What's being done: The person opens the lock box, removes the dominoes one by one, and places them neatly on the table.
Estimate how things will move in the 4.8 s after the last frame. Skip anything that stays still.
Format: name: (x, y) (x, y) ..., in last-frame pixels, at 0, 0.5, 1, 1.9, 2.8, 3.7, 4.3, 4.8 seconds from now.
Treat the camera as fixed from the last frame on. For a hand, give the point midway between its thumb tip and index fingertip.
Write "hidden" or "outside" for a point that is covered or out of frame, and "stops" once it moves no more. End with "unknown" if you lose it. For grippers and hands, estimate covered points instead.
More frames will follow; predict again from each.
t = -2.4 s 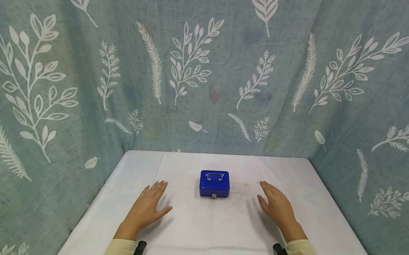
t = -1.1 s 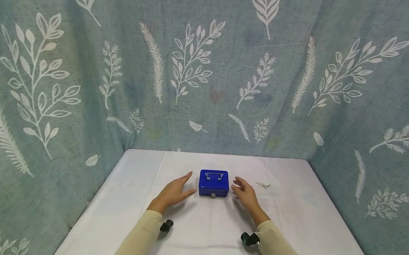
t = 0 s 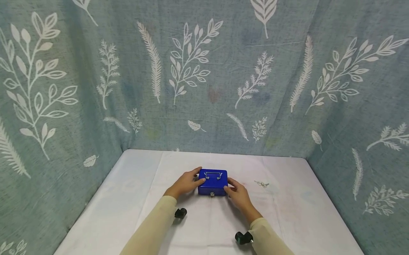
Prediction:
small silver keys on a ring: (262, 184) (262, 184) (262, 184) (262, 184) (262, 184) (259, 182) (258, 184) (245, 190)
left hand: (197, 173) (196, 173) (196, 173) (191, 178) (189, 180) stops
right hand: (218, 181) (220, 180) (227, 180) (216, 180) (232, 179) (254, 184) (252, 184) (238, 187)

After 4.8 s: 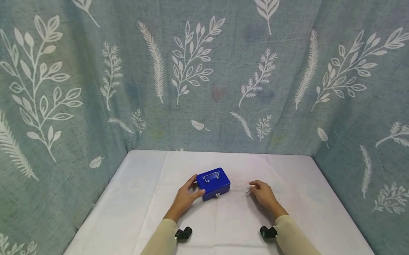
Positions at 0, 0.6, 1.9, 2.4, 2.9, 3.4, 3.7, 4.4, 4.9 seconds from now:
small silver keys on a ring: (251, 189) (240, 193) (222, 202) stops
right hand: (242, 185) (232, 193) (215, 200) stops

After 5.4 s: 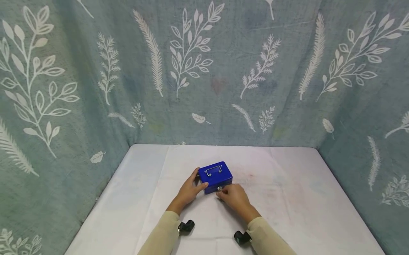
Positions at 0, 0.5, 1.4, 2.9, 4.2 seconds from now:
right hand: (212, 196) (214, 195) (213, 190) (215, 192) (221, 167)

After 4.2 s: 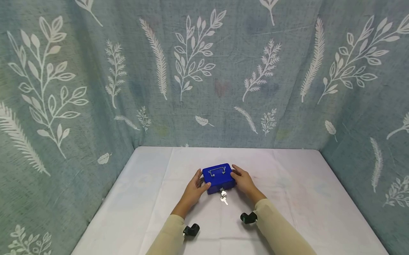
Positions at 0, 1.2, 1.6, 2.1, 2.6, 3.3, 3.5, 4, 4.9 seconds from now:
right hand: (224, 168) (226, 176) (227, 177) (227, 177) (226, 178) (226, 182) (226, 182) (227, 178) (226, 171)

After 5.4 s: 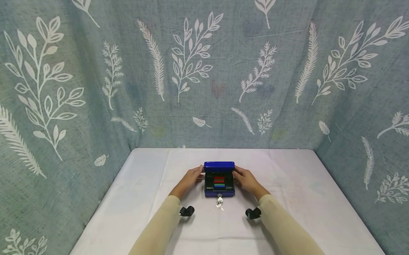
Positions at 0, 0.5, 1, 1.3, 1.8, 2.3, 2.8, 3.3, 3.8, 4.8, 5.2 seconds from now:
left hand: (197, 166) (198, 172) (198, 173) (198, 173) (198, 173) (198, 175) (200, 177) (199, 177) (200, 176) (201, 179) (202, 181)
right hand: (224, 168) (223, 170) (223, 171) (223, 171) (225, 172) (224, 173) (225, 174) (225, 172) (222, 173) (215, 175) (213, 174)

